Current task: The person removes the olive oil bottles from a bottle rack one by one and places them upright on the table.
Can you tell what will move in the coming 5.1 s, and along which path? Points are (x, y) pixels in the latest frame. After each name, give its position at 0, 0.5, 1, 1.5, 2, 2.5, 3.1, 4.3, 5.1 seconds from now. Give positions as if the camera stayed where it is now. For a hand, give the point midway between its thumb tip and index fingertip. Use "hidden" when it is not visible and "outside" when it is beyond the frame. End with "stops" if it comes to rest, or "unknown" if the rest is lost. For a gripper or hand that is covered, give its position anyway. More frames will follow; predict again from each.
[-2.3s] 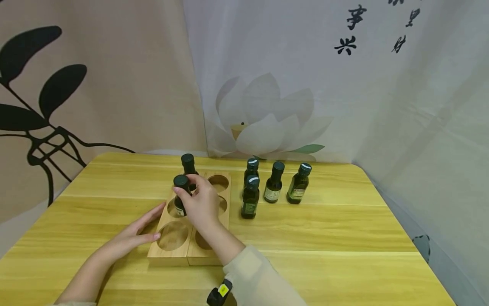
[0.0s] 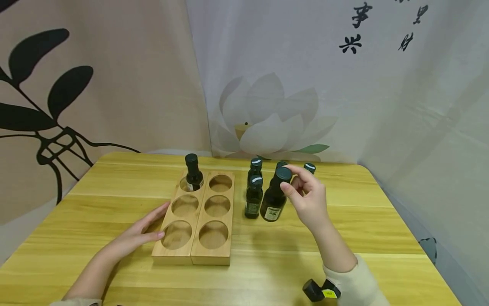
small dark olive oil bottle: (275, 196) (292, 191) (289, 191) (284, 197) (281, 200) stops
right hand: (278, 176) (295, 173) (291, 173) (285, 180) (281, 184) (281, 185) (285, 175) (192, 151) (185, 157)

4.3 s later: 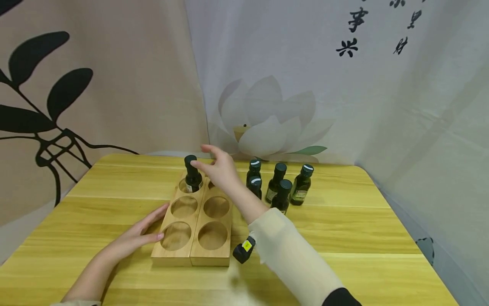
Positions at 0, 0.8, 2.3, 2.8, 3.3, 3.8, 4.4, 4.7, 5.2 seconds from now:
small dark olive oil bottle: (193, 175) (192, 174) (203, 145) (229, 137) (266, 135) (300, 144) (316, 163) (317, 174) (315, 186)
right hand: (192, 153) (185, 158) (194, 120) (221, 110) (263, 108) (300, 117) (319, 139) (319, 151) (315, 166)

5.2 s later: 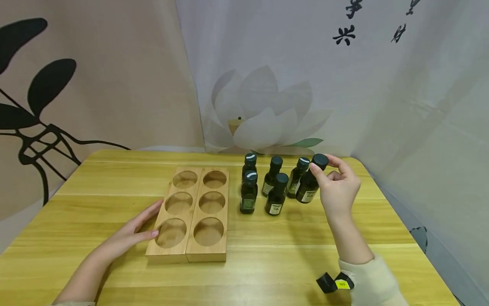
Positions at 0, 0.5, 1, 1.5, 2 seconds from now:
small dark olive oil bottle: (311, 180) (306, 189) (302, 193) stops
right hand: (312, 160) (307, 169) (302, 176) (302, 179) (301, 180)

